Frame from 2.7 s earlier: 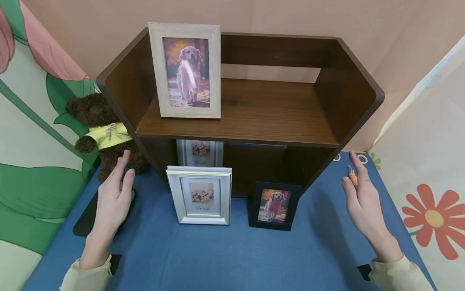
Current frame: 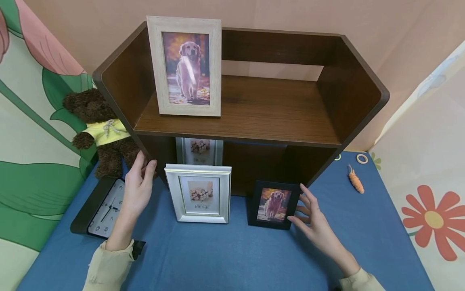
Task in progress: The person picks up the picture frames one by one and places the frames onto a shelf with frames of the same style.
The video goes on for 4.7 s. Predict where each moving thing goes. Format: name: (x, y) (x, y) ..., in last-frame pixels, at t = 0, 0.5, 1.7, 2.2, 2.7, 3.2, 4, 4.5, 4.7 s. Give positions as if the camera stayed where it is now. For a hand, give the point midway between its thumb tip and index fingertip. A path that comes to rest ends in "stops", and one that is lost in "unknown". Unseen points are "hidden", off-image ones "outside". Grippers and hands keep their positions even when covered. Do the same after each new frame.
right hand: (292, 202) (293, 200) (296, 202) (299, 203) (298, 203) (300, 202) (301, 198) stops

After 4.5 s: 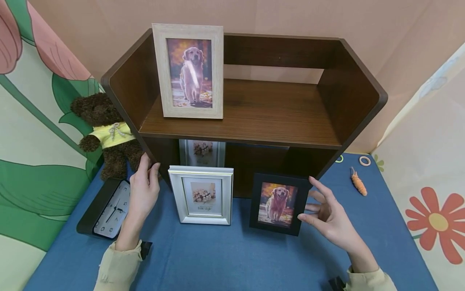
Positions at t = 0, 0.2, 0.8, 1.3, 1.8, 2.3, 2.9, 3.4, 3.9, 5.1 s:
black picture frame with dog photo: (278, 204) (276, 202) (276, 200) (278, 196) (279, 191) (281, 187) (285, 177) (284, 171) (282, 163) (283, 139)
right hand: (303, 198) (302, 197) (302, 193) (306, 189) (308, 186) (313, 180) (320, 171) (320, 164) (321, 154) (326, 130)

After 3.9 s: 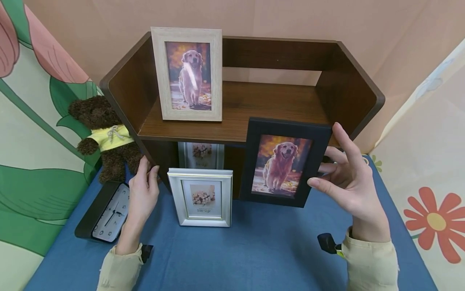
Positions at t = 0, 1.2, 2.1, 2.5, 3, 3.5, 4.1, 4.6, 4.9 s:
black picture frame with dog photo: (281, 165) (283, 141) (287, 113) (288, 96) (286, 87) (285, 83) stops
right hand: (320, 155) (325, 131) (332, 101) (332, 84) (325, 73) (320, 70) (316, 69) (316, 71) (317, 74)

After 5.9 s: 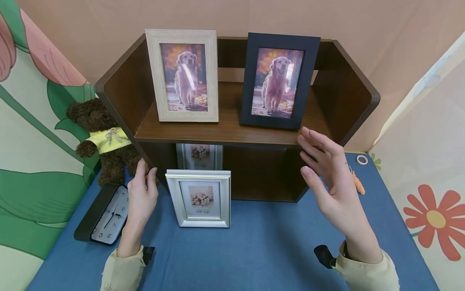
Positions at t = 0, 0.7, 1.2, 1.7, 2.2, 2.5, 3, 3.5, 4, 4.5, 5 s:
silver picture frame with flower print: (200, 199) (200, 199) (200, 199) (200, 199) (200, 199) (200, 199) (200, 199) (201, 199) (203, 199) (209, 199) (216, 198)
right hand: (302, 151) (266, 186) (246, 199) (235, 202) (224, 200) (221, 203) (220, 202) (220, 201) (223, 201) (230, 199) (238, 198)

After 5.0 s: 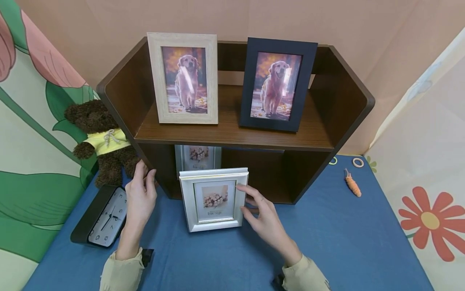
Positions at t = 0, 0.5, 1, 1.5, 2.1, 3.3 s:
silver picture frame with flower print: (214, 200) (225, 195) (236, 186) (249, 176) (255, 169) (256, 164)
right hand: (236, 199) (246, 195) (257, 185) (269, 174) (275, 166) (275, 162)

